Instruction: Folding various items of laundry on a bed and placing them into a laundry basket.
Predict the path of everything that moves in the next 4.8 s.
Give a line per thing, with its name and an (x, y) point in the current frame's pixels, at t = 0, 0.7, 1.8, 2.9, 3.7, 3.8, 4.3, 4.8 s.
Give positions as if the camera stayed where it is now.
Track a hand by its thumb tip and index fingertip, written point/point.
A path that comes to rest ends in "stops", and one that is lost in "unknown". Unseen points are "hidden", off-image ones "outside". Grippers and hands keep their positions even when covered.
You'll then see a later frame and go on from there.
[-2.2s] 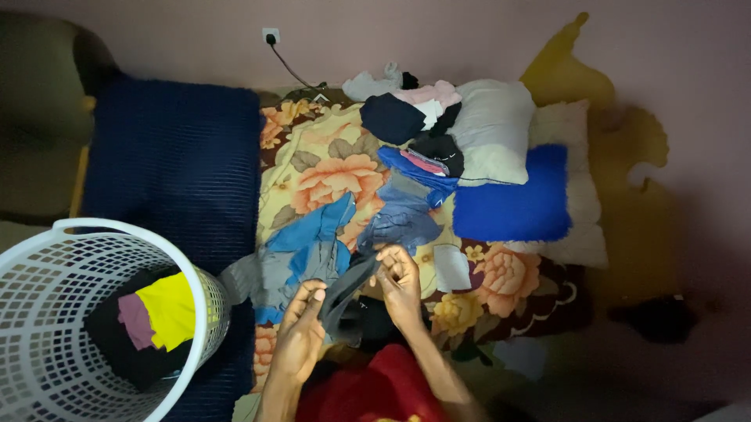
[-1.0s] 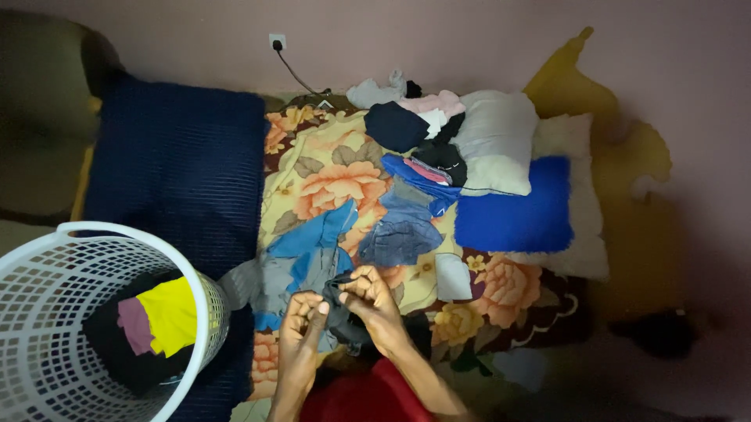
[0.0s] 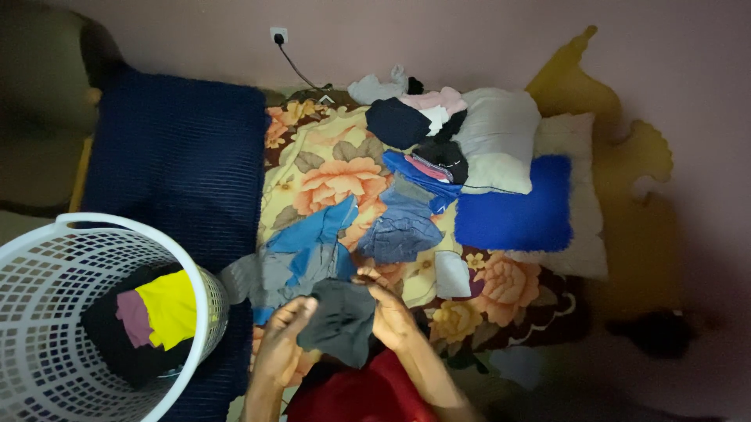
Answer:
dark grey tank top: (340, 321) (332, 299) (407, 282) (381, 292) (356, 290) (348, 288) (331, 301) (316, 309)
left hand: (312, 305)/(320, 308) (338, 292)/(346, 291) (387, 340)/(388, 340) (369, 292)/(362, 284) (334, 272)/(344, 273) (319, 268)/(329, 275) (287, 279)/(293, 266) (295, 280)/(306, 283)
right hand: (368, 286)/(364, 272) (348, 324)/(340, 319) (360, 294)/(355, 279) (372, 275)/(367, 280) (363, 289)/(358, 277) (362, 294)/(360, 290) (363, 312)/(361, 290) (333, 332)/(332, 320)

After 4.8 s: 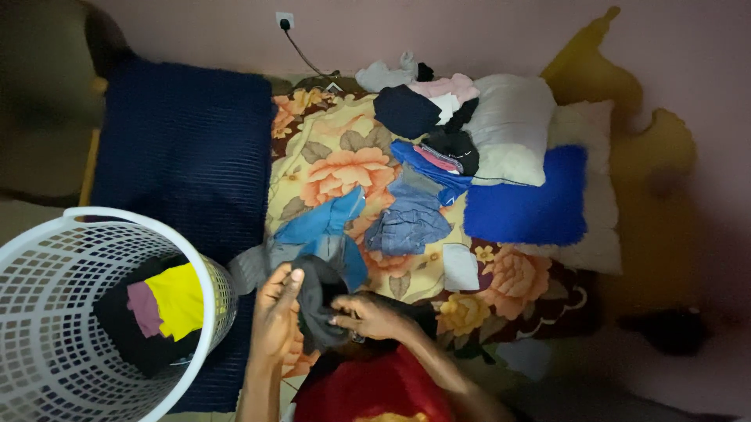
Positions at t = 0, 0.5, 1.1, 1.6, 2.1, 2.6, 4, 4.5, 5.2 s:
dark grey tank top: (319, 302) (330, 283) (322, 279) (337, 291) (352, 296) (354, 293) (382, 301) (397, 284) (378, 287)
left hand: (297, 275)/(309, 277) (312, 275)/(315, 259) (305, 271)/(314, 254) (311, 274)/(310, 260) (352, 312)/(346, 292) (328, 292)/(324, 281) (347, 293)/(354, 277) (369, 298)/(378, 293) (332, 270)/(331, 253)
right hand: (336, 326)/(335, 313) (341, 304)/(342, 291) (336, 298)/(340, 295) (340, 341)/(335, 337) (354, 295)/(336, 305) (374, 290)/(358, 297) (434, 268)/(405, 271) (418, 269)/(388, 271) (442, 253)/(421, 260)

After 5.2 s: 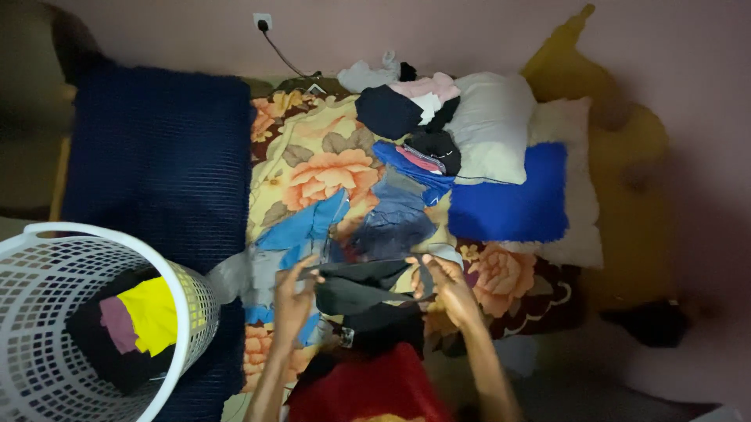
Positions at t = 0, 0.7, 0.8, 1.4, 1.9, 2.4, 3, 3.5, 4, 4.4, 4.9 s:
dark grey tank top: (364, 291) (349, 306) (345, 314) (341, 277) (327, 266) (331, 270) (323, 215) (336, 292) (330, 275) (331, 281) (331, 272)
left hand: (316, 275)/(315, 257) (243, 331)/(244, 299) (251, 322)/(243, 281) (258, 277)/(257, 249) (196, 243)/(197, 213) (276, 241)/(279, 222) (253, 261)/(256, 243) (296, 352)/(297, 356) (310, 329)/(297, 310) (322, 296)/(309, 283) (323, 287)/(326, 283)
right hand: (428, 255)/(407, 262) (448, 287)/(438, 295) (450, 284)/(439, 285) (424, 262)/(418, 230) (468, 217)/(461, 208) (400, 220)/(393, 210) (423, 241)/(425, 240) (393, 342)/(393, 342) (385, 322)/(382, 317) (390, 316)/(386, 307) (393, 320)/(394, 324)

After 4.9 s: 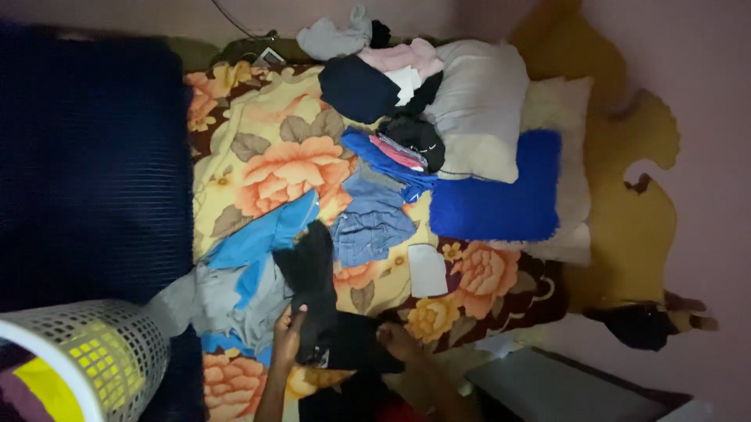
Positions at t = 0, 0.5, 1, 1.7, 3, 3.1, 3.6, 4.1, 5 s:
dark grey tank top: (312, 287) (315, 361) (282, 395) (323, 381) (315, 382) (314, 378) (312, 364) (314, 378) (338, 372)
left hand: (304, 307)/(307, 300) (283, 376)/(295, 359) (219, 416)/(249, 397) (224, 416)/(250, 398) (230, 400)/(231, 380) (228, 395)/(230, 382) (227, 388)/(228, 382) (232, 391)/(224, 371) (266, 409)/(271, 386)
right hand: (383, 326)/(384, 331) (349, 314)/(338, 314) (324, 350)/(313, 346) (405, 329)/(399, 319) (389, 358)/(375, 332) (389, 352)/(379, 336) (378, 354)/(368, 336) (382, 351)/(376, 323) (387, 335)/(395, 311)

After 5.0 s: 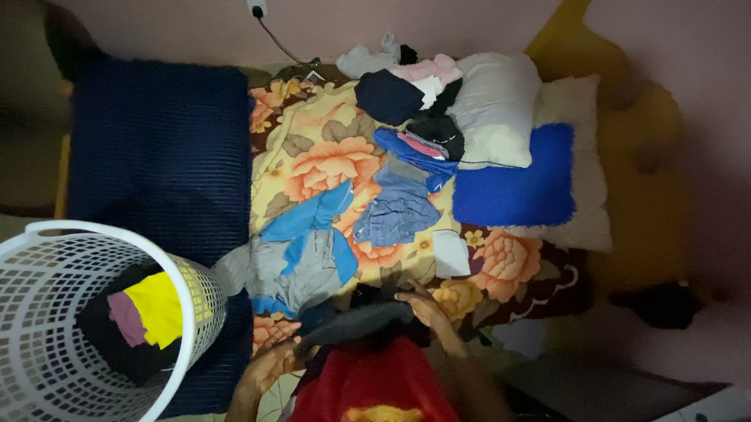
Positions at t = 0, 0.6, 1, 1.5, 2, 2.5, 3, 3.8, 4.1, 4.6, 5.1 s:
dark grey tank top: (354, 322) (347, 307) (350, 302) (339, 292) (342, 255) (350, 264) (348, 279) (307, 296) (304, 279) (322, 298) (338, 298)
left hand: (294, 341)/(299, 328) (290, 312)/(285, 297) (288, 316)/(287, 304) (274, 315)/(274, 304) (264, 259)/(271, 275) (341, 284)/(350, 297) (337, 300)/(340, 297) (259, 299)/(272, 288) (264, 303)/(277, 297) (296, 282)/(302, 283) (314, 303)/(292, 272)
right hand: (398, 296)/(406, 280) (407, 284)/(407, 269) (404, 273)/(398, 274) (406, 279)/(408, 273) (421, 217)/(428, 210) (346, 286)/(351, 280) (341, 318)/(331, 298) (347, 273)/(349, 256) (342, 264)/(359, 263) (350, 286)/(345, 288) (361, 283)/(371, 260)

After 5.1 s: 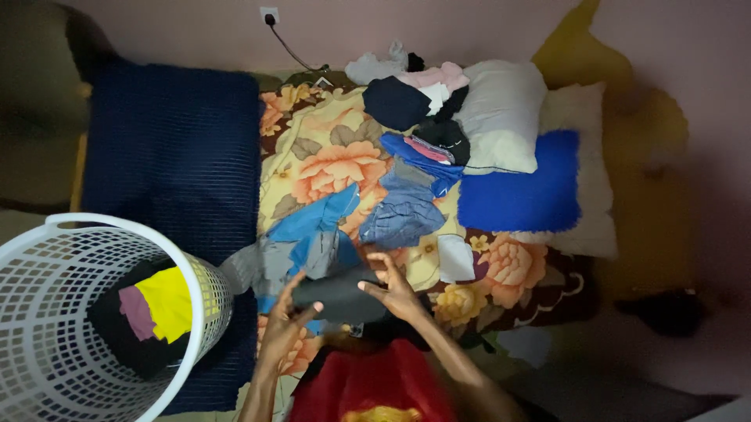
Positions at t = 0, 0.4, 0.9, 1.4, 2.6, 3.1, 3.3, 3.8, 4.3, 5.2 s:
dark grey tank top: (339, 298) (339, 305) (332, 307) (332, 293) (281, 316) (213, 347) (150, 337) (184, 305) (160, 311) (160, 311)
left hand: (315, 302)/(294, 271) (309, 305)/(305, 290) (294, 288)/(284, 286) (311, 289)/(299, 290) (258, 320)/(276, 312) (182, 347)/(214, 325) (126, 341)/(160, 323) (181, 300)/(178, 291) (167, 302)/(138, 290) (355, 274)/(357, 257)
right hand: (362, 283)/(372, 261) (368, 300)/(369, 284) (358, 300)/(354, 274) (343, 290)/(350, 270) (298, 338)/(295, 328) (240, 374)/(235, 348) (222, 381)/(219, 364) (225, 367)/(221, 355) (235, 354)/(231, 347) (390, 266)/(383, 266)

